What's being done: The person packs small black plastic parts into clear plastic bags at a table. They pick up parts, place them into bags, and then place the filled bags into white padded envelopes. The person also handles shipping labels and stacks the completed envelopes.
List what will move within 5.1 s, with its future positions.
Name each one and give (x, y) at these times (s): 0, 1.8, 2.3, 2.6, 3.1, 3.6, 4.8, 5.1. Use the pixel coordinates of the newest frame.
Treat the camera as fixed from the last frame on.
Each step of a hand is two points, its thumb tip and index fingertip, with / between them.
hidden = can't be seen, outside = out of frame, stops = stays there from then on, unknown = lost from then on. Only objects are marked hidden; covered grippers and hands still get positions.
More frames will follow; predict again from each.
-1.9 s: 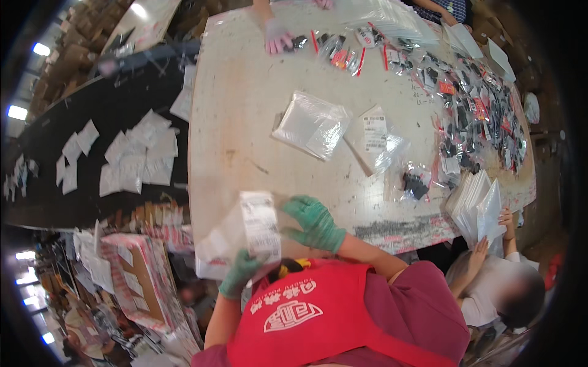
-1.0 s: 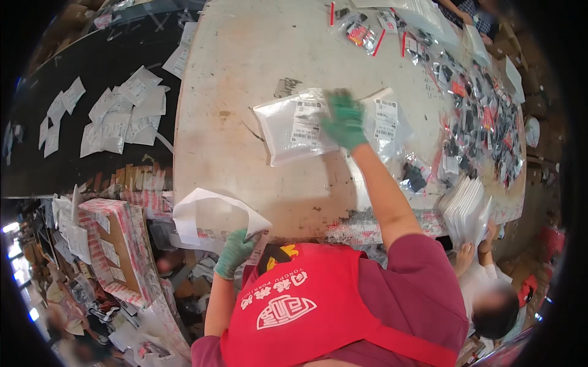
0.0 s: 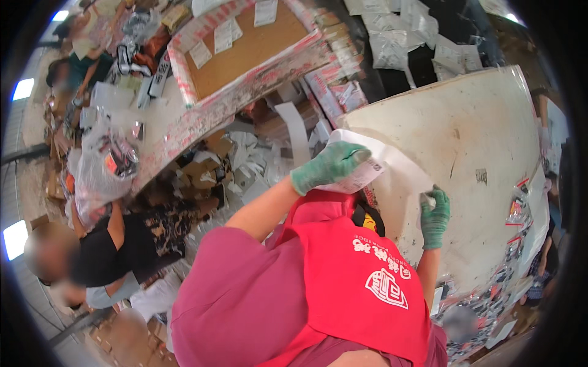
strip of shipping labels: (372, 163) (392, 131) (392, 131) (392, 131) (365, 154) (354, 197) (385, 254) (387, 265)
white padded envelope with label: hidden (284, 168) (298, 182) (281, 189) (260, 178) (436, 155) hidden hidden
white padded envelope: hidden (254, 190) (254, 190) (250, 192) (232, 164) (417, 201) hidden hidden
left hand: (376, 181)/(380, 173) (294, 185)/(290, 187) (291, 185)/(288, 185) (274, 190)/(272, 192) (235, 195)/(234, 185) (446, 167)/(449, 164) (412, 338)/(417, 340) (410, 331)/(412, 333)
right hand: (419, 194)/(422, 188) (423, 136)/(428, 125) unknown

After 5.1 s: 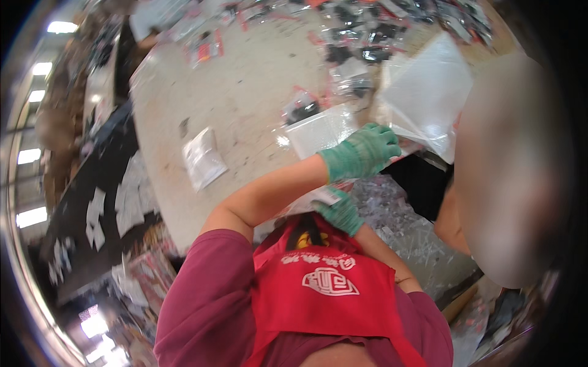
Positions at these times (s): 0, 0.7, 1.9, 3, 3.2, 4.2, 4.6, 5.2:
strip of shipping labels: (311, 200) (228, 192) (225, 219) (219, 218) (211, 206) (219, 190) (229, 180) (206, 207)
white padded envelope: (204, 158) (202, 162) (214, 167) (218, 170) (218, 170) (218, 170) (218, 170) (171, 178)
white padded envelope: hidden (228, 111) (228, 111) (228, 111) (228, 111) (228, 111) (228, 111) (167, 153)
white padded envelope: hidden hidden hidden (238, 60) (238, 60) (238, 60) (238, 60) (192, 122)
left hand: (385, 163)/(393, 154) (205, 208)/(213, 201) (198, 222)/(209, 219) (202, 220)/(205, 215) (187, 192)/(194, 189) (213, 199)/(218, 188) (218, 187)/(221, 177) (184, 191)/(179, 184)
right hand: (314, 208)/(312, 199) (221, 171)/(217, 158) (208, 187)/(200, 165) (239, 141)/(233, 123) (225, 134)/(222, 110) (222, 161)/(207, 156) (236, 85)/(234, 66) (187, 159)/(190, 140)

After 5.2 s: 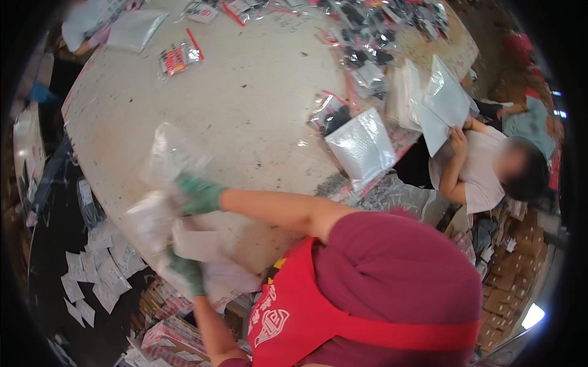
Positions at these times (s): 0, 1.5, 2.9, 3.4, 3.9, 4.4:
strip of shipping labels: (204, 252) (232, 284) (196, 236) (252, 121) (229, 102) (185, 141)
white padded envelope: (136, 29) (136, 29) (136, 29) (136, 29) (215, 22) (159, 92)
clear bag of black parts: (331, 115) (331, 115) (302, 94) hidden hidden hidden
clear bag of black parts with orange card: hidden hidden hidden outside outside (193, 45)
left hand: (184, 248)/(172, 239) (246, 294)/(244, 288) (200, 223)/(204, 205) (269, 87)/(267, 72) (235, 59)/(237, 44) (159, 112)/(138, 123)
right hand: (184, 210)/(175, 182) (237, 282)/(238, 282) (295, 107)/(309, 84) (367, 6)/outside (287, 21)/(296, 2) (211, 63)/(211, 41)

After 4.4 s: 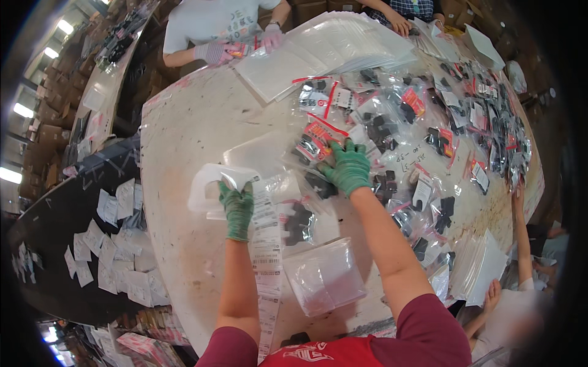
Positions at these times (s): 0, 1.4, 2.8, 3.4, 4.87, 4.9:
strip of shipping labels: (264, 225) (205, 249) (193, 290) (210, 279) (229, 336) (227, 335)
white padded envelope: (257, 158) (194, 203) (169, 233) (200, 165) hidden hidden
white padded envelope: (423, 302) (423, 302) (423, 302) (423, 302) (308, 292) (305, 294)
clear bag of black parts with orange card: (317, 142) (186, 135) (186, 135) hidden hidden hidden
clear bag of black parts with white card: (342, 103) (274, 132) hidden hidden hidden hidden
clear bag of black parts: hidden (351, 203) (346, 207) (407, 190) hidden hidden
left hand: (250, 183)/(224, 178) (183, 222)/(197, 210) (179, 246)/(190, 232) (201, 202)/(211, 189) (224, 322)/(228, 316) (223, 323)/(227, 317)
right hand: (324, 167)/(333, 141) (270, 161)/(273, 135) (340, 221)/(353, 196) (409, 211)/(409, 195) (329, 286)/(335, 262) (327, 288)/(332, 267)

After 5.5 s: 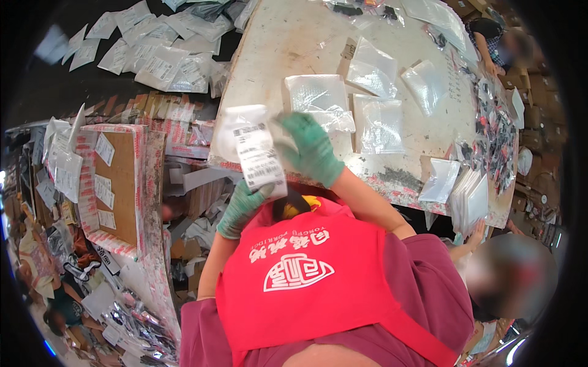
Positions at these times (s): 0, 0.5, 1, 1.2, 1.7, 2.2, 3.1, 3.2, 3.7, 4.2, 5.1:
strip of shipping labels: (255, 154) (250, 187) (270, 169) (296, 161) (293, 144) (317, 131) (331, 130) (338, 126) (334, 156) (307, 144) (326, 145)
left hand: (277, 193)/(280, 181) (250, 200)/(256, 196) (277, 162)/(294, 164) (309, 183)/(310, 177) (306, 162)/(302, 161) (335, 129)/(338, 144) (331, 124)/(324, 130) (340, 114)/(338, 124) (336, 189)/(336, 184) (314, 143)/(313, 147) (336, 160)/(334, 158)
right hand: (272, 141)/(272, 120) (315, 127)/(316, 108) (292, 161)/(283, 136) (319, 157)/(318, 139) (362, 82)/(373, 74) (339, 129)/(332, 110) (391, 95)/(400, 79) (386, 93)/(392, 79) (361, 168)/(351, 166) (360, 134)/(368, 110) (425, 145)/(434, 138)

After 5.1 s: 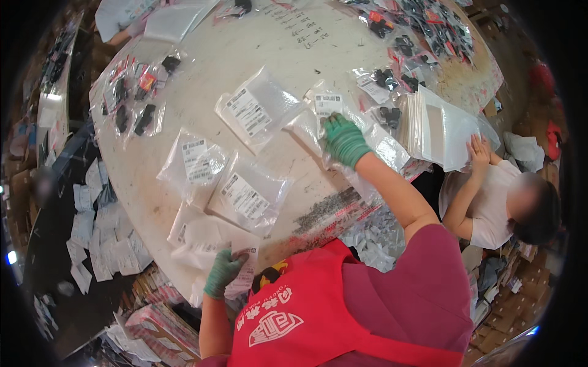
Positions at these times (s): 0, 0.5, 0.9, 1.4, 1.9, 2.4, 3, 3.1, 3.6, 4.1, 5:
strip of shipping labels: (230, 257) (240, 250) (258, 256) (224, 250) (253, 182) (143, 275) (175, 313) (169, 323) (178, 313) (207, 270) (242, 226)
white padded envelope: (198, 234) (198, 234) (198, 234) (198, 234) (187, 262) (179, 284) hidden hidden hidden hidden hidden
white padded envelope: (248, 195) (248, 195) (248, 195) (248, 195) (248, 195) (170, 242) hidden hidden hidden hidden hidden
white padded envelope: (193, 165) (193, 165) (193, 165) (193, 165) (193, 165) (104, 241) hidden hidden hidden hidden hidden
white padded envelope: (257, 108) (257, 108) (257, 108) (257, 108) (244, 137) (120, 216) hidden hidden hidden hidden hidden
white padded envelope: (323, 121) (323, 121) (323, 121) (323, 121) (320, 157) (161, 207) hidden hidden hidden hidden hidden
white padded envelope: (381, 154) (381, 154) (381, 154) (381, 154) (359, 166) (179, 215) hidden hidden hidden hidden hidden
left hand: (245, 259)/(247, 253) (247, 238)/(260, 235) (264, 272)/(266, 263) (226, 240)/(234, 232) (275, 137)/(271, 121) (120, 257)/(112, 250) (182, 316)/(183, 310) (183, 317)/(184, 312) (170, 316)/(170, 308) (221, 292)/(227, 275) (243, 238)/(244, 229)
right hand: (321, 140)/(325, 121) (260, 251)/(248, 233) (338, 228)/(323, 237) (389, 213)/(390, 196) (340, 177)/(357, 158) (174, 235)/(174, 211) (169, 302)/(158, 302) (169, 326)/(160, 326) (164, 303)/(149, 298) (197, 248)/(199, 244) (248, 202)/(244, 197)

